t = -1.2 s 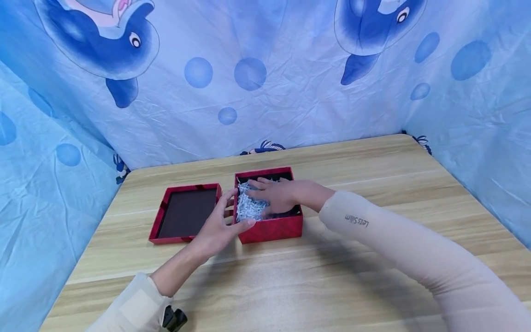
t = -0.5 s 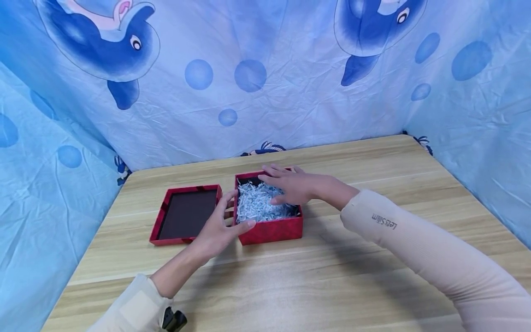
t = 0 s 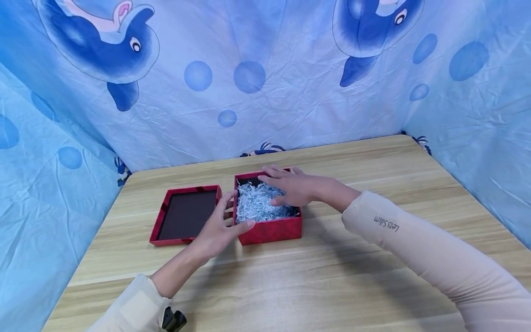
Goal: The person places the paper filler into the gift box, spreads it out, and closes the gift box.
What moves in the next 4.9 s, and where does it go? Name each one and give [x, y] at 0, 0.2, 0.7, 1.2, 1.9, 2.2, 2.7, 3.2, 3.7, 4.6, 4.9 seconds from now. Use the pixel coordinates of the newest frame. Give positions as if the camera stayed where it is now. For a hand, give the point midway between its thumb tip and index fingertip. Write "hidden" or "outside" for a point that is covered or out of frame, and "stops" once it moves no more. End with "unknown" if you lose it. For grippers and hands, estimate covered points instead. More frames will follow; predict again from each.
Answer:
right hand: [259, 190] [257, 191] [245, 191] [230, 192] [213, 190] [201, 194] [190, 190] [186, 199] [196, 200] [199, 211] [197, 215]

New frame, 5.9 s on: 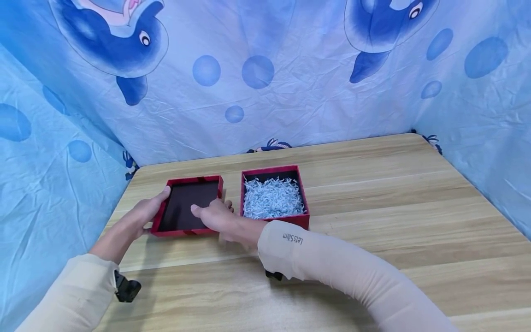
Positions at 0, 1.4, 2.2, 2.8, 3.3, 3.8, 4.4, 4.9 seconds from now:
red gift box lid with ribbon bow: [187, 206] [227, 156] [272, 156] [268, 152] [269, 149] [270, 151] [269, 153] [270, 161]
left hand: [157, 198] [200, 149] [245, 149] [240, 146] [235, 139] [235, 141] [230, 158] [231, 174]
right hand: [198, 205] [249, 148] [295, 150] [299, 147] [304, 143] [304, 141] [305, 152] [305, 170]

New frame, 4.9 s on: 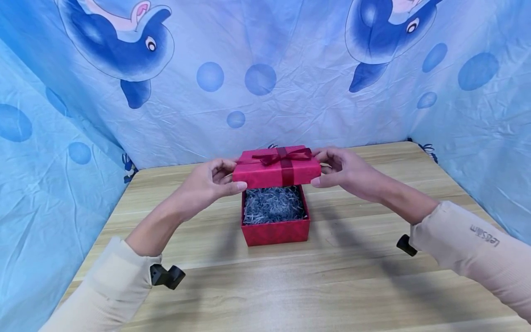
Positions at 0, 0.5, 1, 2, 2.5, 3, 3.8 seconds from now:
red gift box lid with ribbon bow: [276, 166] [278, 167] [278, 168] [275, 187] [273, 193] [274, 194] [275, 201]
left hand: [236, 177] [238, 185] [239, 188] [239, 207] [239, 211] [239, 216] [241, 224]
right hand: [308, 175] [311, 182] [310, 185] [305, 204] [302, 210] [303, 214] [303, 221]

